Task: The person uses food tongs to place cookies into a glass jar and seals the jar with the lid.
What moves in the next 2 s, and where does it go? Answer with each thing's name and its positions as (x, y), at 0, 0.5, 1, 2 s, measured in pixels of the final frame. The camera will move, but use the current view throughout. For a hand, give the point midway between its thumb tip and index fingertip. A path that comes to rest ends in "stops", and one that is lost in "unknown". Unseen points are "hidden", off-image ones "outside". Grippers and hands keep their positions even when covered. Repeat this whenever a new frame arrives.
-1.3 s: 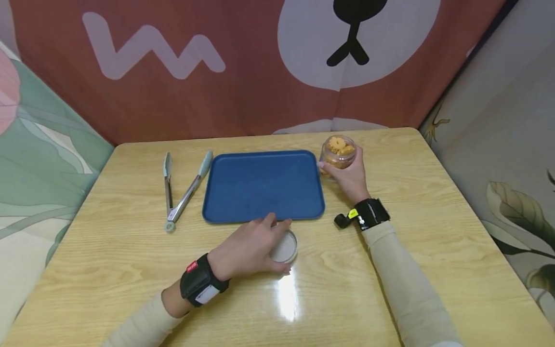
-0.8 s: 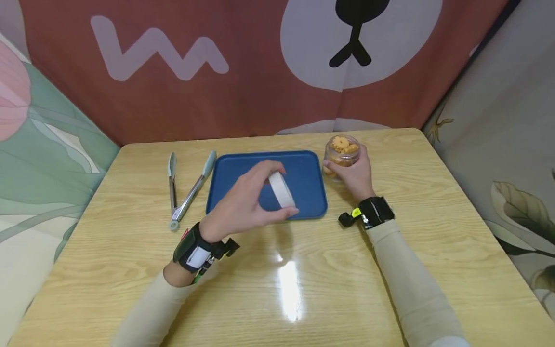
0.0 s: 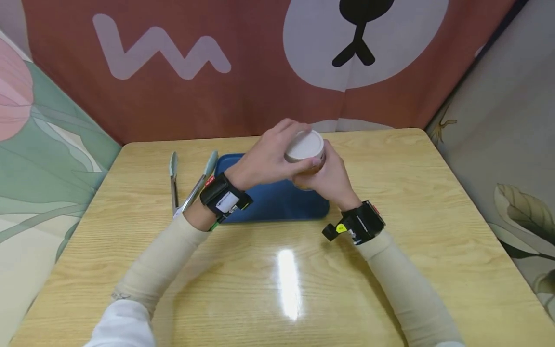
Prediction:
white round jar lid: (304, 147) (299, 151) (300, 152) (296, 157)
left hand: (318, 145) (312, 154) (309, 160) (305, 166)
right hand: (303, 158) (298, 161) (297, 163) (292, 169)

